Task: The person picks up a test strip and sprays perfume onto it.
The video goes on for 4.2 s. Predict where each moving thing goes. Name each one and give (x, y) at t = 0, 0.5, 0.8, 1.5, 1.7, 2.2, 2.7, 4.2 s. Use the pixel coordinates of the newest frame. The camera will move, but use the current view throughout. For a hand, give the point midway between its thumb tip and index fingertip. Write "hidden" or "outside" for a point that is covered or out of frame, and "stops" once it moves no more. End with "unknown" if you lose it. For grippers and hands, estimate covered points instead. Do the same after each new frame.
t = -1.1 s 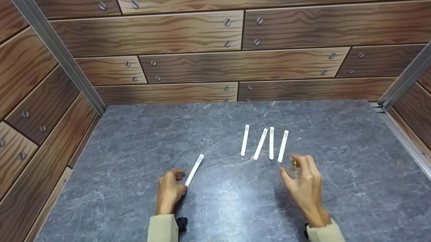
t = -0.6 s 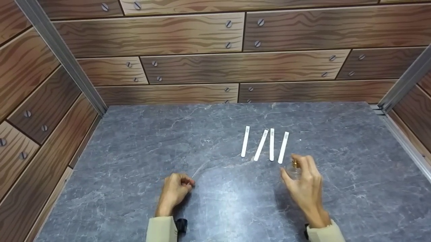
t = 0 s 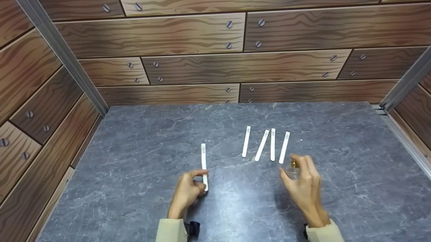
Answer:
white paper test strip: (204, 167) (220, 166) (224, 166) (238, 170) (244, 172) (254, 175) (253, 175) (251, 174)
small glass perfume bottle with gold sprayer: (294, 171) (290, 170) (288, 169) (286, 171) (285, 171) (279, 172) (280, 172) (283, 170)
left hand: (212, 182) (226, 184) (230, 184) (243, 188) (247, 190) (257, 193) stops
right hand: (289, 165) (285, 165) (284, 165) (282, 166) (281, 167) (276, 167) (277, 168) (279, 165)

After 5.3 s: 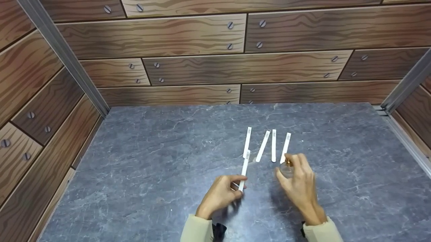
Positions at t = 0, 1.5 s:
white paper test strip: (244, 171) (236, 156)
left hand: (249, 187) (240, 171)

